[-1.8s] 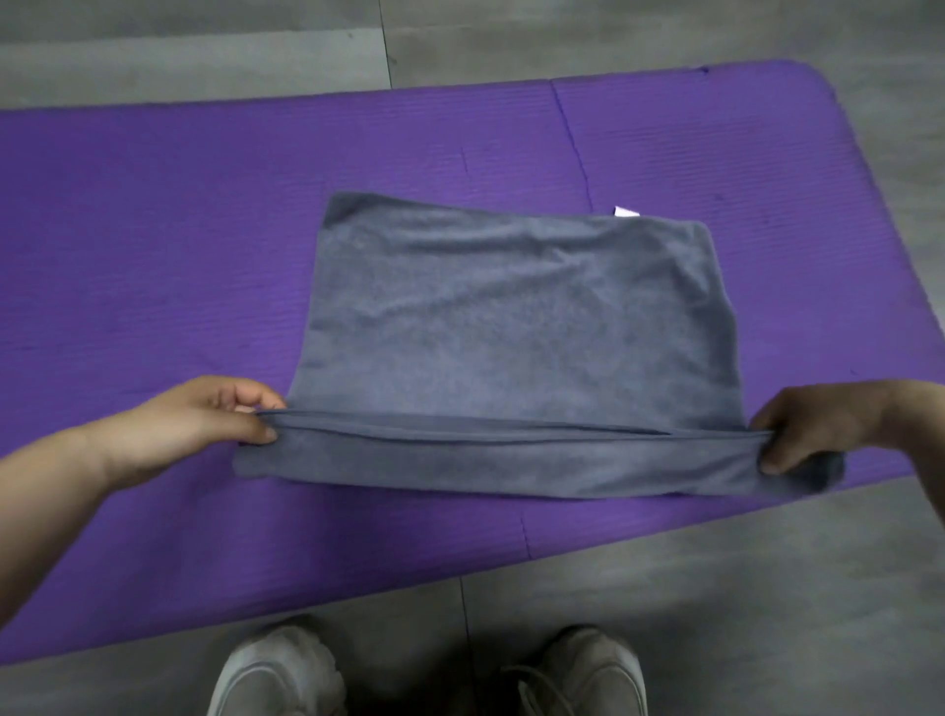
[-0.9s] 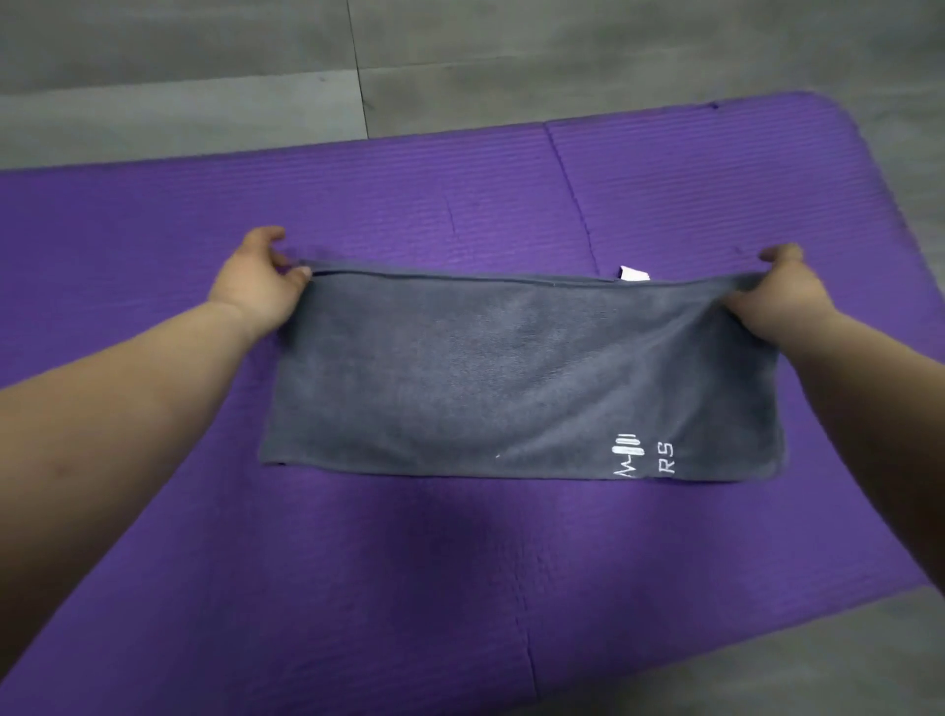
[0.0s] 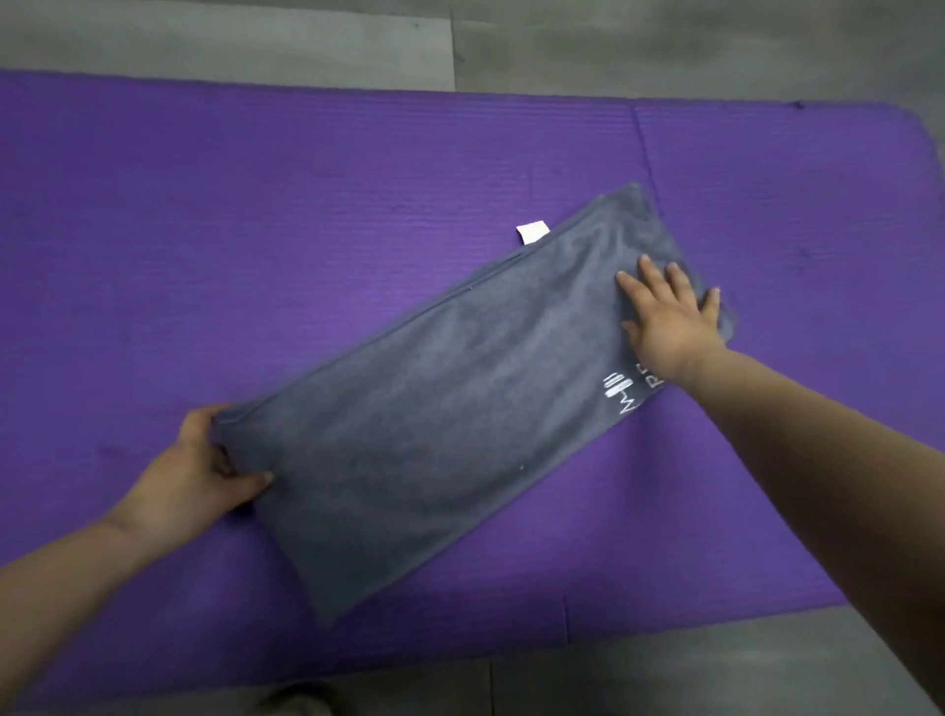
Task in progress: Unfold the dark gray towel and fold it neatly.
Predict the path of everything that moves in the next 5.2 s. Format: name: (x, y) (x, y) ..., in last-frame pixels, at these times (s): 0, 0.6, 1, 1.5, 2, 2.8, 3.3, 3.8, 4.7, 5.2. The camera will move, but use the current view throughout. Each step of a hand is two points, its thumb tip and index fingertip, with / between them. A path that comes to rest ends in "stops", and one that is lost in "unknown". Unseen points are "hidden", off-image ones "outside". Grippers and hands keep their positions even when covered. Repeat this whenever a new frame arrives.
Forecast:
dark gray towel with white logo: (475, 399) (482, 384) (470, 393) (500, 427) (533, 387) (536, 366) (533, 374) (530, 436) (562, 422) (514, 477)
left hand: (262, 480)/(238, 418) (257, 435)/(251, 435) (236, 468)/(223, 446) (363, 402)/(363, 403) (510, 275)/(503, 280) (380, 485)/(443, 406) (409, 473)/(429, 452) (405, 459)/(427, 435) (491, 439)/(472, 369) (394, 480)/(442, 432)
right hand: (627, 317)/(621, 266) (463, 682)/(423, 578) (403, 562)/(406, 557) (545, 541)/(524, 504) (616, 365)/(615, 353) (522, 544)/(531, 441) (567, 466)/(539, 435) (584, 506)/(583, 479) (653, 461)/(662, 452) (577, 621)/(572, 594)

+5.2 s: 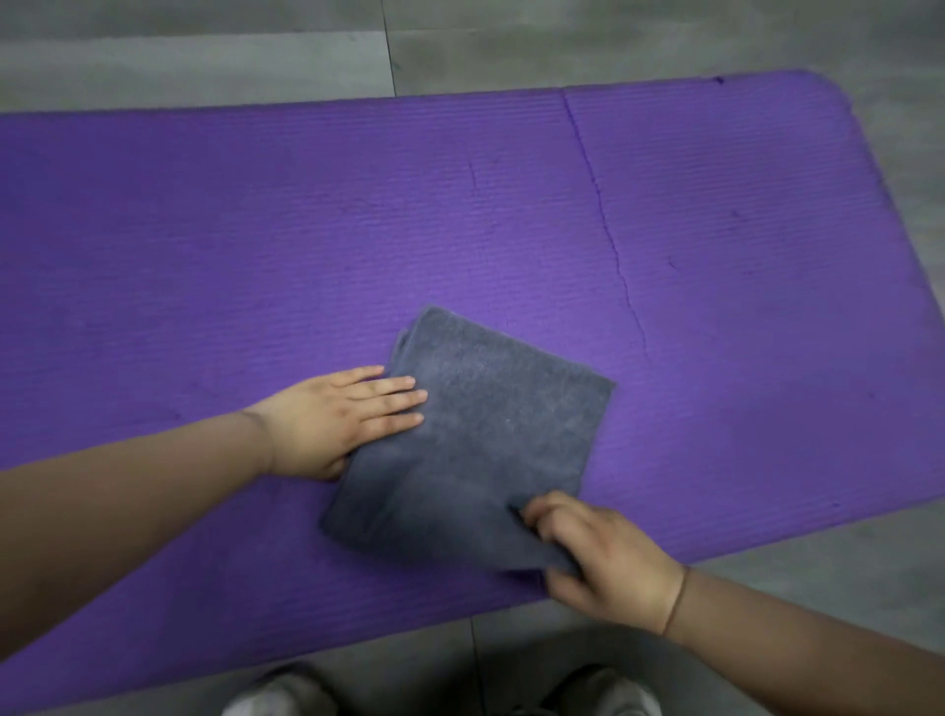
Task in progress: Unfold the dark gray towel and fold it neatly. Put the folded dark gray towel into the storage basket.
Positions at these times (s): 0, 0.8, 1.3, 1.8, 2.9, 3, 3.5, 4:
dark gray towel with white logo: (472, 443) (479, 375) (468, 395) (430, 313) hidden hidden hidden hidden
left hand: (360, 457)/(406, 412) (418, 344)/(367, 275) (422, 374)/(415, 349) (185, 260)/(224, 273) unknown
right hand: (537, 567)/(530, 541) (563, 329)/(575, 322) (464, 384)/(456, 326) (448, 326)/(430, 318) unknown

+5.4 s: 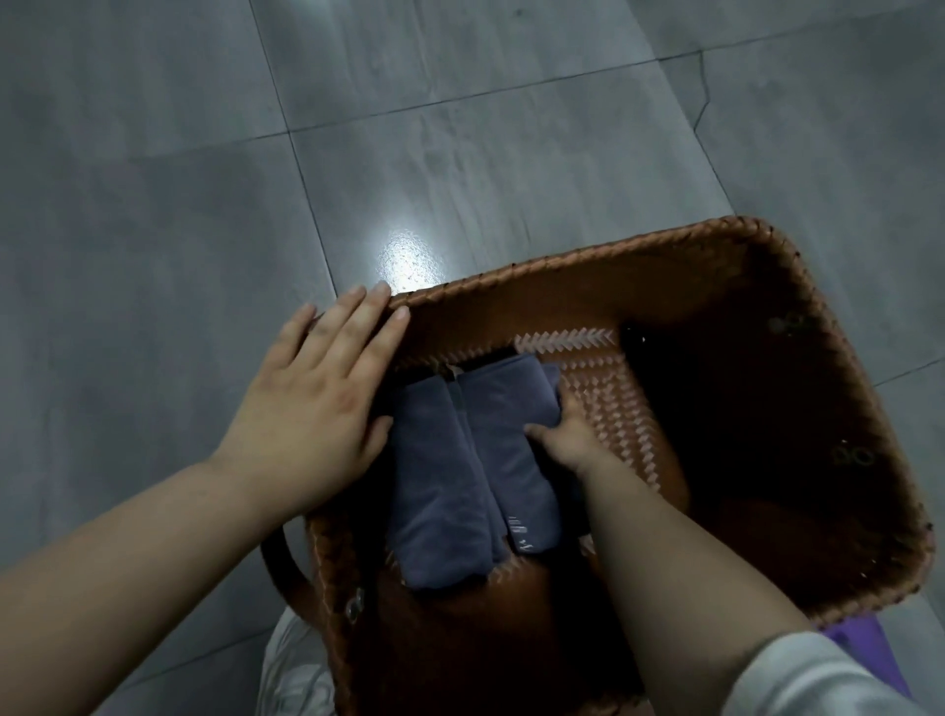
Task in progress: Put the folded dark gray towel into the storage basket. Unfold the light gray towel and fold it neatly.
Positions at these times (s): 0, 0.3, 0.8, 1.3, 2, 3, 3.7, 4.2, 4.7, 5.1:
dark gray towel with white logo: (512, 450) (500, 441) (550, 480) (550, 480) (550, 480) (550, 480) (550, 480) (550, 480) hidden hidden
left hand: (386, 410)/(389, 311) (385, 413)/(388, 313) (318, 473)/(329, 470) outside/(724, 710) outside outside unknown
right hand: (520, 428)/(551, 386) (511, 419)/(552, 361) (672, 453)/(660, 447) outside outside outside unknown

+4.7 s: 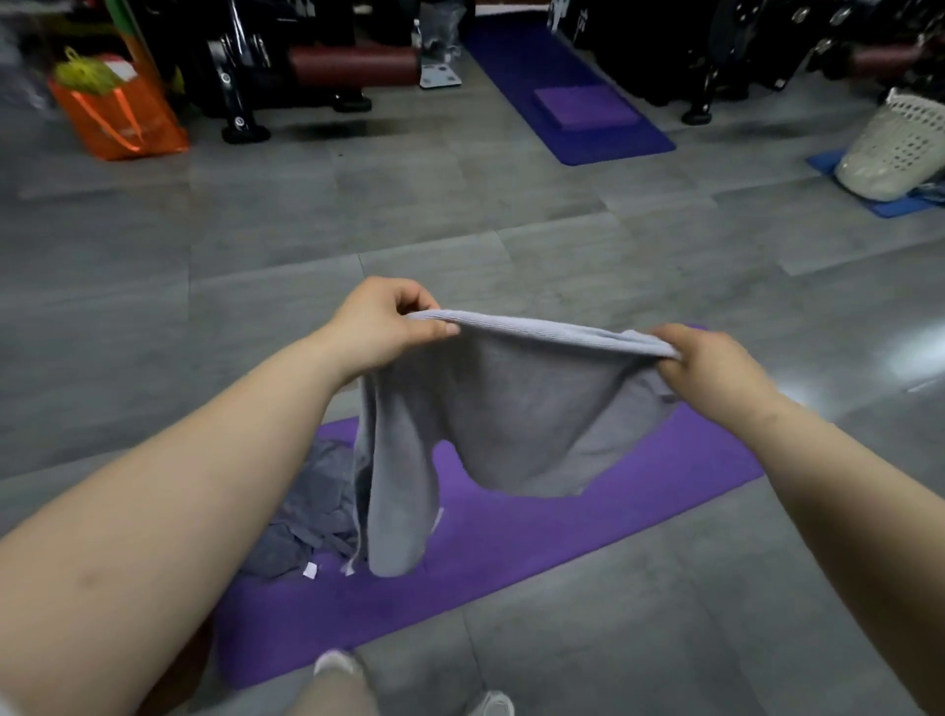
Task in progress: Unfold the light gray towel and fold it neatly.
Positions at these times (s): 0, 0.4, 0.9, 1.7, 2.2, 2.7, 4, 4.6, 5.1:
light gray towel: (495, 413) (574, 399) (620, 378) (594, 409) (530, 468) (524, 459) (525, 463) (530, 467) (524, 459)
left hand: (457, 325)/(438, 326) (562, 292)/(557, 292) (744, 251)/(722, 239) (604, 370)/(616, 380) (445, 503)/(414, 500) (459, 523)/(432, 517) (442, 490)/(425, 487) (451, 480)/(433, 476) (443, 559)/(423, 560)
right hand: (660, 355)/(642, 338) (678, 281)/(661, 276) (725, 215)/(704, 197) (643, 257)/(650, 253) (510, 444)/(504, 436) (564, 483)/(557, 463) (493, 497)/(481, 472) stops

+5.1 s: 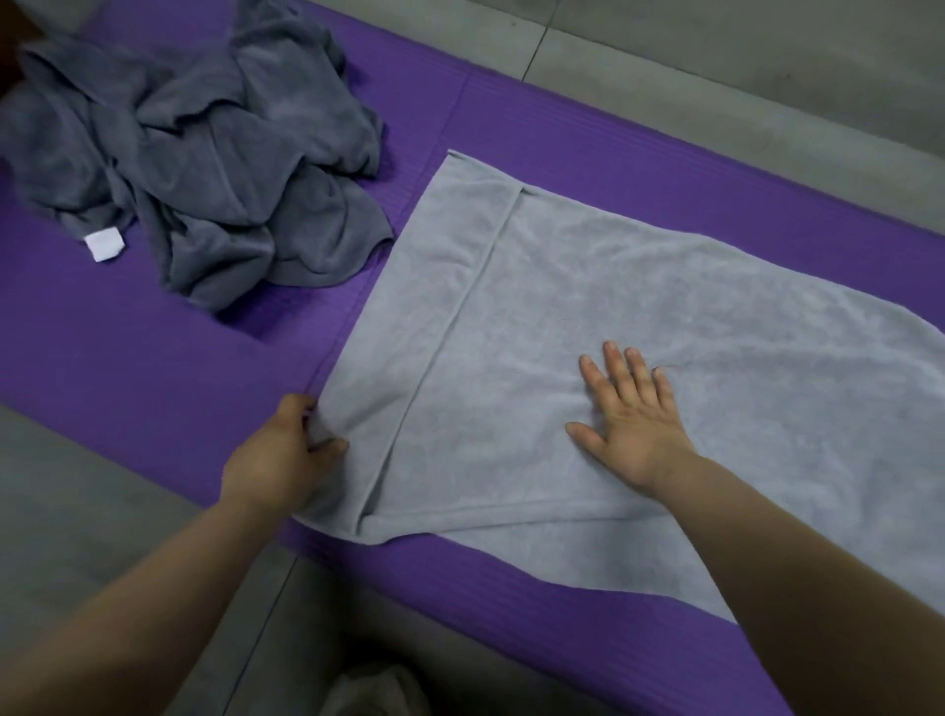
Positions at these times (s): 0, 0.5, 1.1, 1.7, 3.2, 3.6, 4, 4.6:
light gray towel: (679, 406) (632, 405) (837, 411) (728, 403) (860, 483) (847, 486) (857, 487) (857, 489)
left hand: (342, 443)/(309, 409) (551, 578)/(570, 507) (876, 465)/(872, 414) (840, 504)/(819, 440) (820, 488)/(828, 415) (799, 509)/(809, 432) (816, 508)/(826, 420) (862, 489)/(863, 404)
right hand: (563, 417)/(581, 343) outside outside outside outside outside outside outside

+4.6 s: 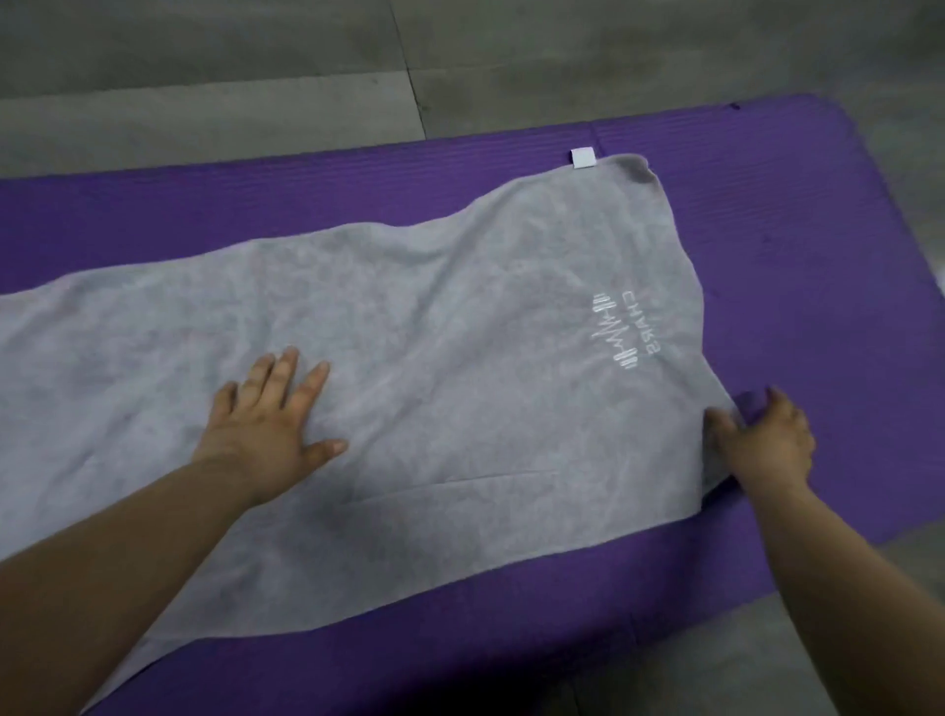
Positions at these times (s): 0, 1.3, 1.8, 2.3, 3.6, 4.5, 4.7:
light gray towel: (369, 421) (405, 411) (324, 431) (238, 463) (101, 539) (37, 565) (33, 572)
left hand: (350, 429)/(322, 347) (357, 258)/(346, 216) (231, 343)/(233, 273) outside outside outside outside
right hand: (703, 412)/(756, 397) (525, 367)/(557, 316) (519, 361)/(551, 312) (297, 445)/(274, 362) outside outside outside

